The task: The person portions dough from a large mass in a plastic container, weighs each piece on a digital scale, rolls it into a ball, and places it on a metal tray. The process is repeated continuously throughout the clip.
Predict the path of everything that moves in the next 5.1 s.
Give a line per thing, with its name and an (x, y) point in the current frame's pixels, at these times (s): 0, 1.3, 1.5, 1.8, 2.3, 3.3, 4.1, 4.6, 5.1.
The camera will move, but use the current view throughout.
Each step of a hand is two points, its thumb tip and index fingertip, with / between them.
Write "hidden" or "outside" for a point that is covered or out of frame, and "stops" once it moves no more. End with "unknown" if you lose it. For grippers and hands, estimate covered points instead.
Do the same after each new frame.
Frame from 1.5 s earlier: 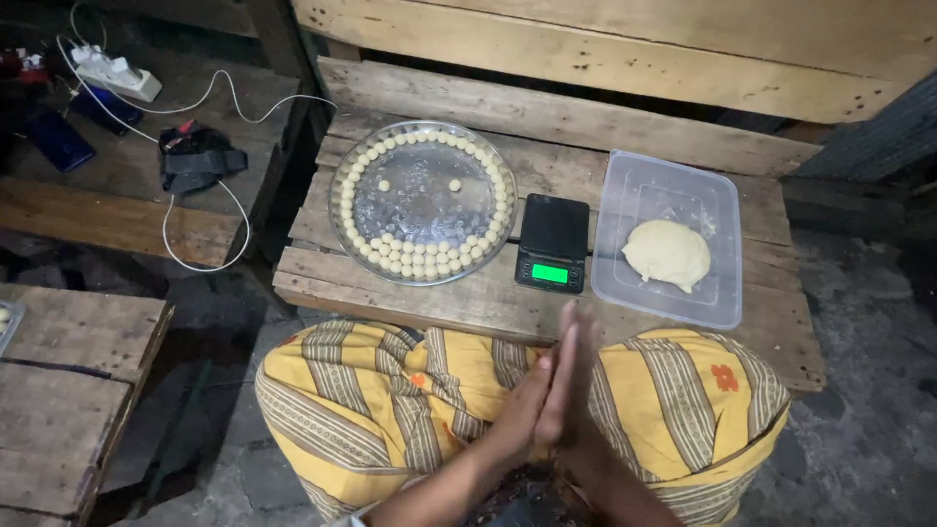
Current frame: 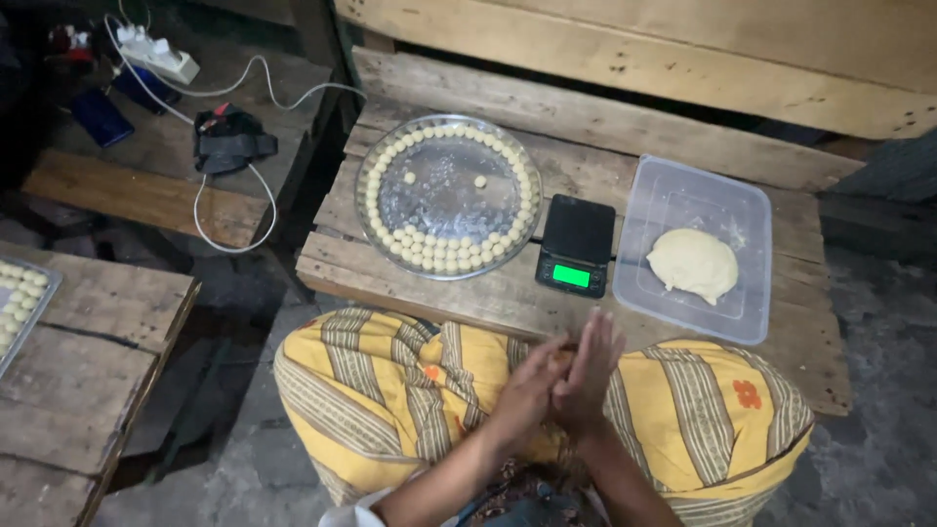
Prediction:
small dough ball: (565, 356) hidden hidden hidden hidden (478, 245) stops
small dough ball: hidden hidden hidden hidden hidden hidden (656, 299) (603, 275) (578, 242)
left hand: (554, 362)/(566, 336) (487, 228)/(486, 230) (485, 236)/(483, 228) (475, 245)/(482, 239) (481, 258)/(484, 247) (660, 363)/(661, 328) (664, 363)/(661, 334) (556, 375)/(553, 374) (550, 368)/(543, 371)
right hand: (553, 381)/(573, 336) (583, 343)/(594, 310) (580, 345)/(590, 311) (579, 344)/(589, 312) (563, 339)/(583, 311) (670, 275)/(680, 268) (663, 306)/(660, 298) (609, 269)/(607, 271) (593, 239)/(599, 235)

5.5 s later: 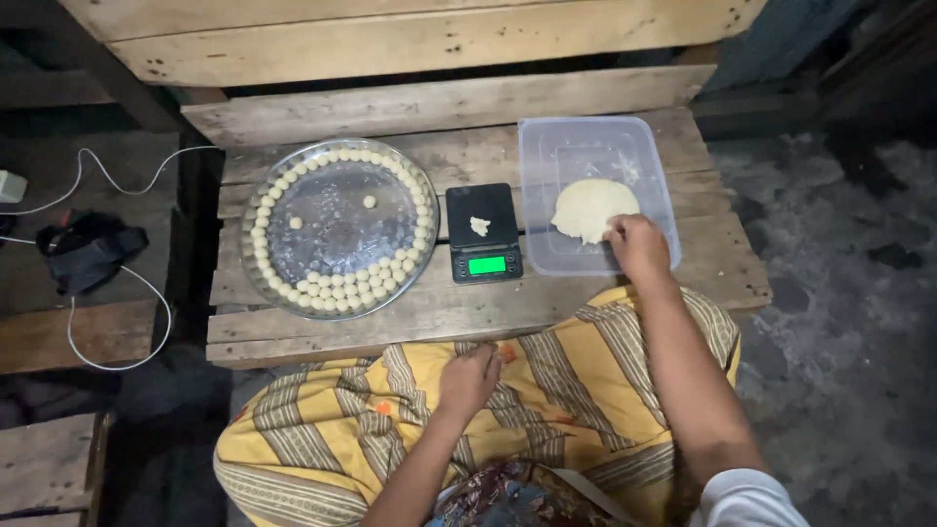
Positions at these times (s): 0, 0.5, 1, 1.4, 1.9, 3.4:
left hand: (496, 361)/(496, 356) (502, 362)/(495, 367) (500, 366)/(496, 361) (496, 365)/(495, 360) (496, 361)/(494, 357) (472, 377)/(493, 338)
right hand: (610, 231)/(607, 228) (576, 234)/(577, 233) (580, 234)/(580, 236) (575, 238)/(582, 240) (515, 229)/(518, 229) (479, 412)/(501, 346)

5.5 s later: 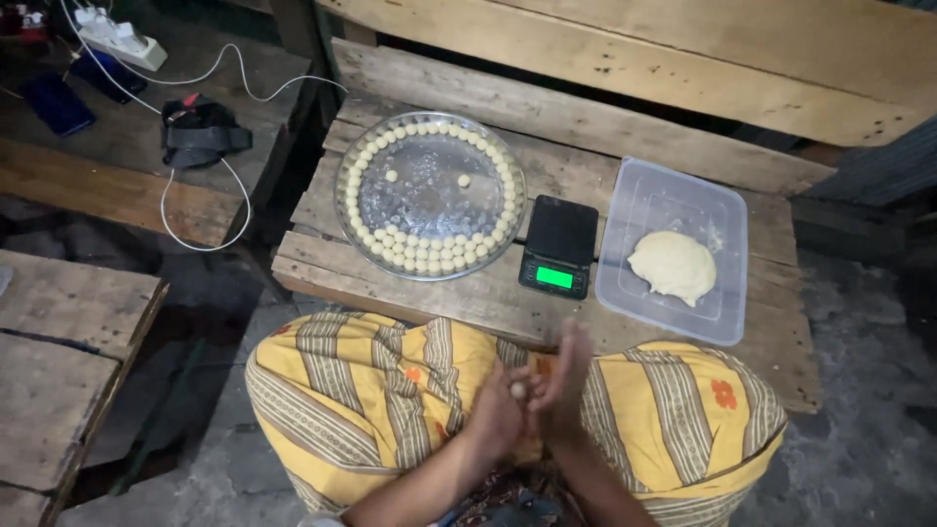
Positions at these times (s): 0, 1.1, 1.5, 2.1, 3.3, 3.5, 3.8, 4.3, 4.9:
small dough ball: (518, 389) hidden hidden (467, 237) stops
left hand: (495, 360)/(529, 374) (467, 225)/(475, 233) (466, 234)/(475, 238) (507, 347)/(512, 341) (484, 262)/(469, 230) (489, 270)/(474, 234) (598, 349)/(603, 330) (642, 364)/(645, 320) (640, 362)/(638, 323)
right hand: (531, 401)/(569, 342) (576, 363)/(574, 317) (572, 360)/(575, 319) (530, 356)/(533, 332) (488, 421)/(481, 403) (513, 403)/(509, 386) (634, 303)/(641, 285) (640, 280)/(648, 273) (645, 281)/(648, 277)

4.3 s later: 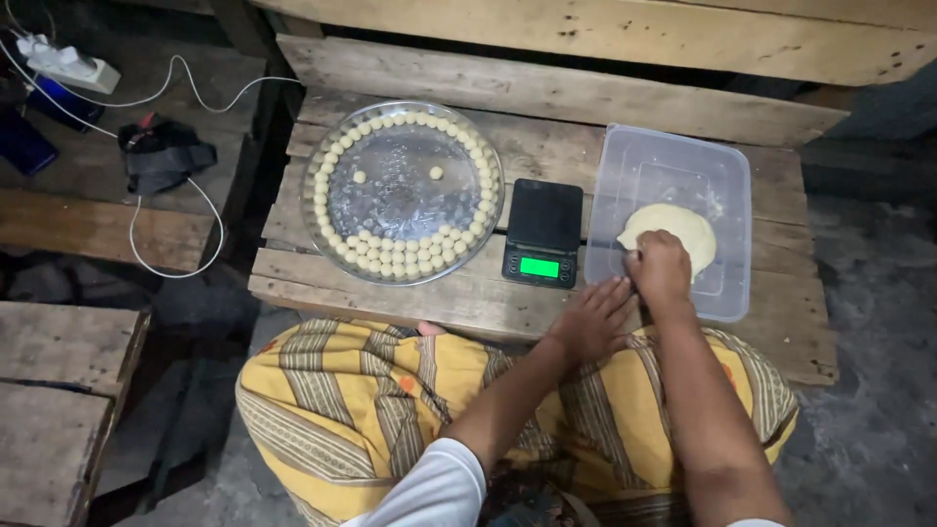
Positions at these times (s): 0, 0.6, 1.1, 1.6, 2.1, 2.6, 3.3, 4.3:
small dough ball: hidden hidden (650, 281) (522, 367) (517, 368) (519, 364) (546, 305) (549, 228)
left hand: (638, 345)/(639, 298) (637, 342)/(633, 302) (617, 348)/(628, 311) (530, 378)/(530, 363) (528, 380)/(521, 346) (519, 362)/(522, 357) (502, 355)/(509, 335) (507, 357)/(516, 345)
right hand: (633, 254)/(641, 246) (638, 256)/(641, 251) (649, 286)/(656, 275) (524, 384)/(527, 354) (520, 370)/(522, 361) (513, 370)/(513, 358) (554, 305)/(555, 304) (631, 318)/(632, 300)

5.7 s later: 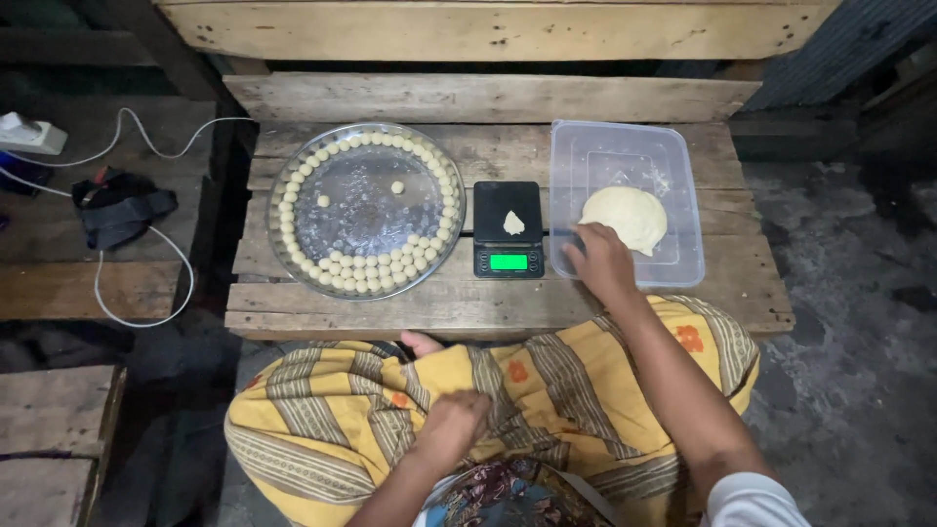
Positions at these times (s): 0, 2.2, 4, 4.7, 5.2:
small dough ball: (512, 222) hidden hidden (409, 366) (357, 310)
left hand: (470, 403)/(478, 424) (482, 441)/(485, 358) (484, 371)/(509, 374) (401, 352)/(415, 349) (371, 310)/(370, 305)
right hand: (568, 249)/(571, 229) (516, 354)/(535, 330) (483, 393)/(497, 336) (482, 363)/(488, 316) (482, 354)/(489, 310)

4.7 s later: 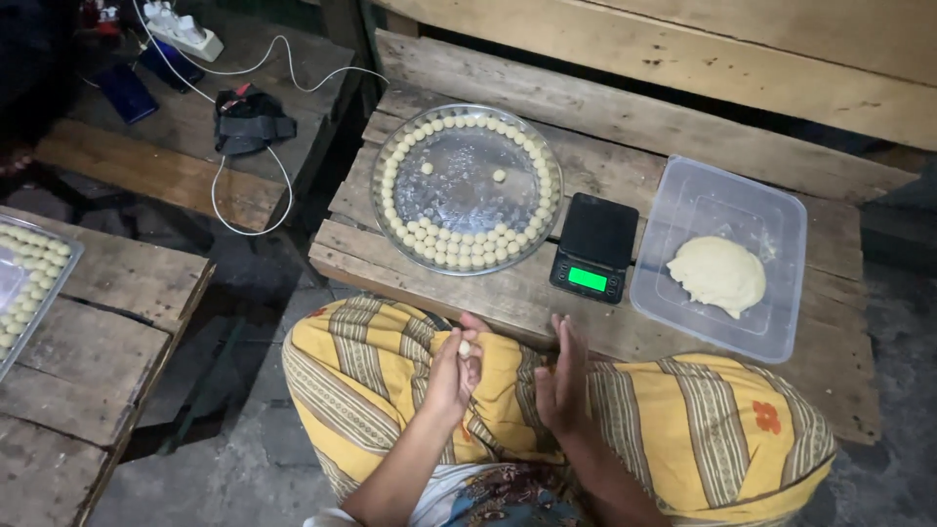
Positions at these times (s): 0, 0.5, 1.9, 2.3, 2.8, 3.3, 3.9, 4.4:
small dough ball: (464, 348) (435, 280) (435, 220) stops
small torn dough piece: hidden hidden hidden hidden hidden hidden (669, 315) (609, 290)
left hand: (461, 333)/(475, 335) (448, 284)/(449, 280) (533, 266)/(533, 257) (664, 369)/(668, 327) (664, 372)/(669, 325) (664, 370)/(666, 328) (645, 379)/(661, 345) (550, 373)/(557, 355)
right hand: (543, 369)/(563, 326) (545, 360)/(564, 320) (648, 321)/(668, 299) (675, 267)/(679, 262) (682, 284)/(681, 276) (677, 278)/(680, 277) (677, 318)/(683, 313) (607, 288)/(612, 279)

